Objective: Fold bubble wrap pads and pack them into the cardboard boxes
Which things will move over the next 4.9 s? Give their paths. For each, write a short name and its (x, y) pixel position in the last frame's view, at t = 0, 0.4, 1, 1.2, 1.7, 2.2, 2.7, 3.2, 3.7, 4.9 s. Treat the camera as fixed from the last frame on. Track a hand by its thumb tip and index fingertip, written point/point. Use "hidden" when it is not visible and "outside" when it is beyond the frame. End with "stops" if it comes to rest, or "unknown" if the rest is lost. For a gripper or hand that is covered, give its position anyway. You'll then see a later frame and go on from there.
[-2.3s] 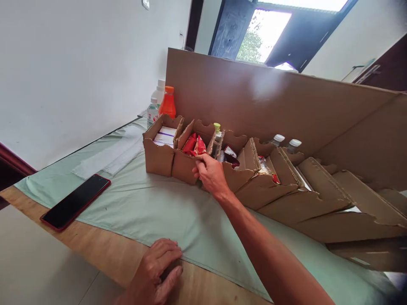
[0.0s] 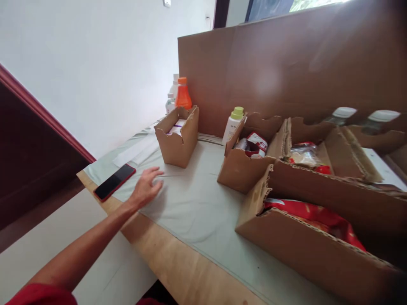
bubble wrap strip: (145, 152) (146, 151) (137, 180) (179, 222) (278, 304) (264, 289) (266, 292) (218, 285) (211, 255) (205, 240)
left hand: (161, 180)/(165, 174) (136, 157)/(133, 153) (157, 179)/(155, 186) (210, 245)/(212, 248) (227, 280)/(240, 286) (224, 258)/(233, 260) (198, 229)/(196, 217) (196, 185)/(197, 180) outside/(200, 281) (187, 259)/(195, 251)

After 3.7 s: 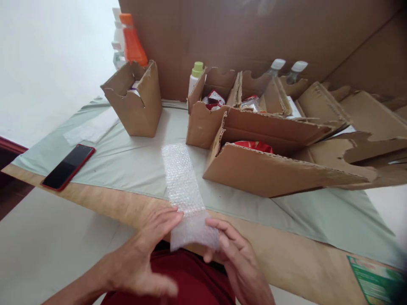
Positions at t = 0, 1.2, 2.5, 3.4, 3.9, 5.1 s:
bubble wrap strip: (186, 195) (182, 189) (184, 196) (190, 222) outside (182, 181)
left hand: (175, 256)/(180, 215) (169, 207)/(174, 200) (173, 196)/(175, 187) (188, 221)/(188, 212) (230, 162)/(248, 143) (218, 171)/(211, 141)
right hand: (218, 232)/(204, 221) (200, 215)/(193, 205) (195, 213)/(189, 201) (210, 232)/(206, 212) outside (333, 189)/(329, 178)

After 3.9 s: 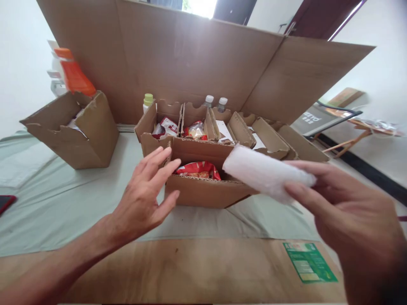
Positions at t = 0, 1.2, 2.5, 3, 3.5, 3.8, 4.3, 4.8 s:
cardboard box with red snack bags: (207, 176) (207, 176) (105, 209) (102, 184) (98, 167) (99, 158) (100, 125) (100, 125)
bubble wrap strip: (266, 174) (140, 212) (140, 212) (140, 212) (140, 212) (140, 212) hidden hidden
left hand: (171, 190)/(182, 172) (170, 196)/(161, 167) (68, 197)/(66, 174) (88, 214)/(100, 201) (113, 214)/(112, 202) (109, 197)/(110, 191) (116, 164)/(113, 157) (87, 156)/(82, 139)
right hand: (279, 182)/(273, 169) (251, 195)/(250, 184) (165, 252)/(165, 223) (148, 218)/(143, 212) (147, 206)/(142, 191) (146, 194)/(143, 179) (149, 198)/(143, 194) (148, 199)/(141, 196)

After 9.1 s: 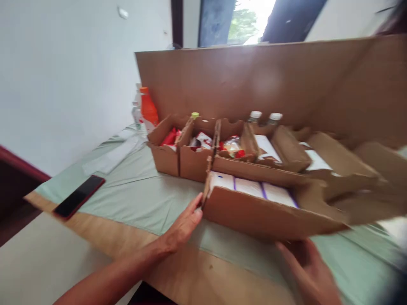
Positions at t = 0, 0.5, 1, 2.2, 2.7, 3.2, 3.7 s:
cardboard box with white and purple packs: (267, 199) (252, 198) stops
bubble wrap strip: (118, 155) (118, 150) (106, 160) (224, 260) (218, 264) (212, 273) (208, 288)
left hand: (197, 213)/(202, 195) (115, 164)/(112, 160) (122, 165)/(123, 170) (191, 257)/(204, 246) (178, 235)/(180, 227) (173, 235)/(168, 206) (163, 247)/(174, 249)

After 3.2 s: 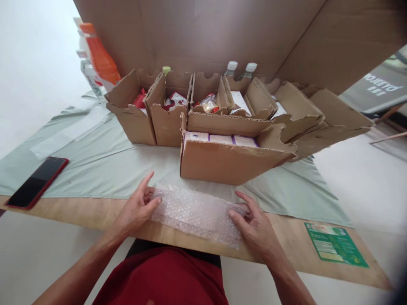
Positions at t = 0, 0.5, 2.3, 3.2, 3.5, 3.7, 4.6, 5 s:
cardboard box with white and purple packs: (229, 151) (229, 151) (229, 151) (181, 166) (270, 189) (195, 174) (100, 181) (104, 144)
bubble wrap strip: (194, 214) (190, 225) (232, 138) (182, 159) stops
left hand: (158, 195)/(151, 172) (149, 206)/(160, 206) (223, 122)/(216, 125) (158, 179)/(135, 153) (214, 194)/(188, 148) (166, 196)/(139, 169) (97, 209)/(65, 189) unknown
right hand: (233, 207)/(235, 193) (233, 227)/(226, 224) (269, 136)/(254, 145) (234, 184)/(245, 149) (304, 203)/(317, 177) (238, 189)/(242, 159) (136, 158)/(140, 128) (141, 166)/(137, 154)

